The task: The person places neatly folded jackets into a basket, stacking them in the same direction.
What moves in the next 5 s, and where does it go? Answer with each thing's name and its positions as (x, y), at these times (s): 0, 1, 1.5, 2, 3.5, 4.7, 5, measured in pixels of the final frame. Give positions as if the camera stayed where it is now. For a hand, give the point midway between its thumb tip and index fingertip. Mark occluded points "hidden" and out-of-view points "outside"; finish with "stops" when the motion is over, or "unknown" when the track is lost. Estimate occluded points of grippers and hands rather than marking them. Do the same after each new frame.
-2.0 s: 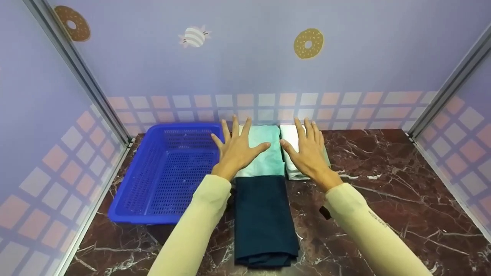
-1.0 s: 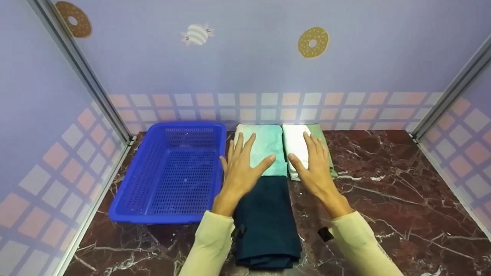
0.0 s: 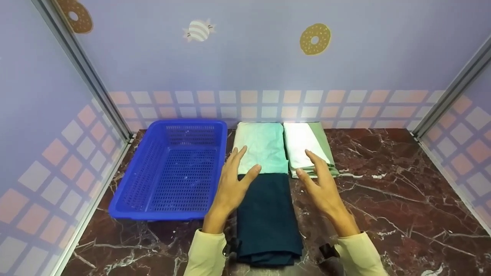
folded dark teal jacket: (269, 217) (269, 217) (269, 217) (269, 217) (268, 219) (275, 213) (275, 207)
left hand: (251, 152) (254, 172) (250, 180) (247, 192) (246, 192) (254, 188) (254, 180)
right hand: (300, 157) (292, 171) (290, 175) (284, 185) (281, 190) (285, 183) (288, 176)

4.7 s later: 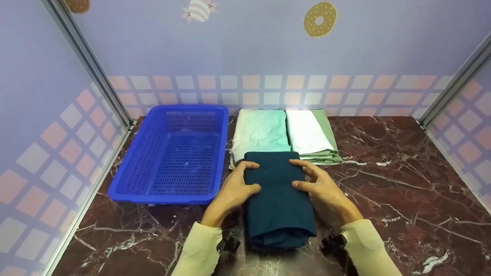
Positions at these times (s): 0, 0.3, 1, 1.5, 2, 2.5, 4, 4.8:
folded dark teal jacket: (277, 197) (277, 190) (265, 170) (244, 159) (222, 155) (211, 149) (181, 149) (175, 157)
left hand: (256, 172) (256, 164) (240, 150) (218, 139) (196, 135) (188, 128) (162, 127) (158, 138)
right hand: (288, 169) (291, 161) (284, 141) (266, 133) (244, 133) (232, 127) (201, 132) (195, 141)

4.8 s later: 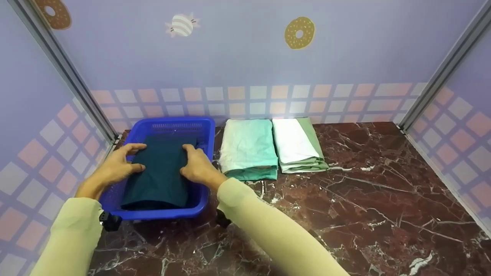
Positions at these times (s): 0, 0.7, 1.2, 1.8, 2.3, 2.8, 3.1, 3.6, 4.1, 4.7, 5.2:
folded mint and cream gradient jacket: (249, 148) (249, 148) (249, 148) (249, 148) (249, 148) (249, 148) (249, 148) (249, 148) (249, 148) (248, 151) (251, 164)
left hand: (143, 153) (147, 156) (146, 149) (165, 139) (199, 136) (236, 138) (249, 144) (242, 145) (233, 152) (228, 156) (226, 158)
right hand: (182, 153) (182, 159) (174, 154) (197, 139) (233, 130) (266, 134) (273, 138) (275, 142) (271, 149) (267, 154) (269, 157)

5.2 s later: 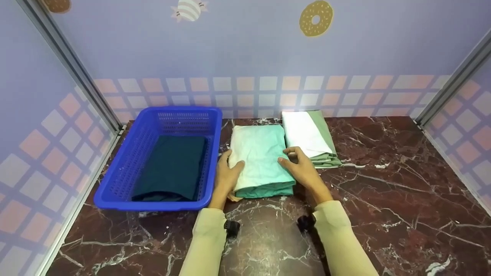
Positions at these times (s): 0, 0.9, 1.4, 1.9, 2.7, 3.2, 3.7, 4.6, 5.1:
folded mint and cream gradient jacket: (261, 160) (262, 164) (263, 167) (268, 168) (273, 161) (273, 159) (272, 156) (236, 149) (214, 140)
left hand: (234, 152) (239, 155) (241, 155) (245, 153) (249, 148) (249, 145) (244, 141) (204, 127) (185, 122)
right hand: (279, 152) (274, 151) (276, 150) (281, 151) (288, 143) (290, 140) (289, 136) (264, 125) (243, 119)

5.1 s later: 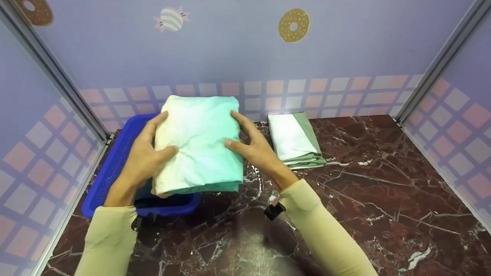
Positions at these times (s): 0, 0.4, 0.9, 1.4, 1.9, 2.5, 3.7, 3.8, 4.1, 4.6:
folded mint and cream gradient jacket: (199, 144) (179, 144) (161, 152) (157, 160) (154, 165) stops
left hand: (170, 128) (148, 126) (135, 132) (134, 141) (132, 147) (132, 155) (169, 128) (179, 129) (200, 130) (225, 136)
right hand: (227, 122) (206, 123) (189, 133) (182, 143) (177, 148) (174, 167) (217, 128) (228, 129) (245, 133) (257, 134)

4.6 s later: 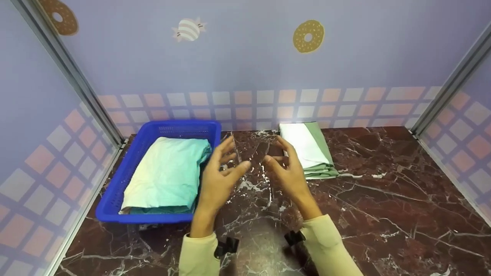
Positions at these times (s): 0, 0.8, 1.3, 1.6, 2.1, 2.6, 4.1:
left hand: (237, 145) (257, 150) (260, 151) (263, 153) (267, 156) (276, 152) (283, 155)
right hand: (268, 143) (282, 140) (285, 139) (286, 139) (287, 139) (310, 133) (316, 151)

